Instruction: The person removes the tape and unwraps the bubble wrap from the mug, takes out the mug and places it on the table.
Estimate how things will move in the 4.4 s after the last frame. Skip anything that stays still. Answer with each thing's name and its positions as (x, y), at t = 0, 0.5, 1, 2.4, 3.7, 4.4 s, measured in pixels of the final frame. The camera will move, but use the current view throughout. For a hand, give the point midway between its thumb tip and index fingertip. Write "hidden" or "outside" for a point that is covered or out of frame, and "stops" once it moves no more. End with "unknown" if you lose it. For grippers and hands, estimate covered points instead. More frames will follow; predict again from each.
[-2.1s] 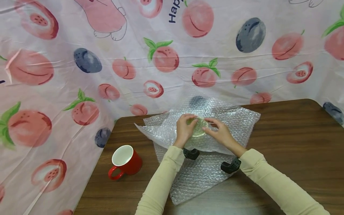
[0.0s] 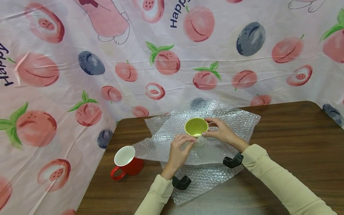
clear bubble wrap sheet: (188, 139) (188, 145) (188, 150) (189, 155) stops
left hand: (190, 141) (193, 164) (191, 186) (200, 202) (191, 162) (191, 162)
right hand: (197, 126) (198, 126) (198, 126) (199, 127) (198, 127) (186, 145)

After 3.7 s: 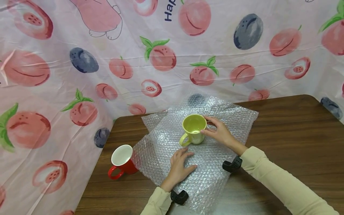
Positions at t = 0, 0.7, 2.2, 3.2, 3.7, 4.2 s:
yellow-green mug: (194, 129) (195, 128) (197, 132) (217, 134) (257, 126) (279, 126)
right hand: (196, 124) (183, 142) (190, 148) (220, 149) (257, 143) (277, 142)

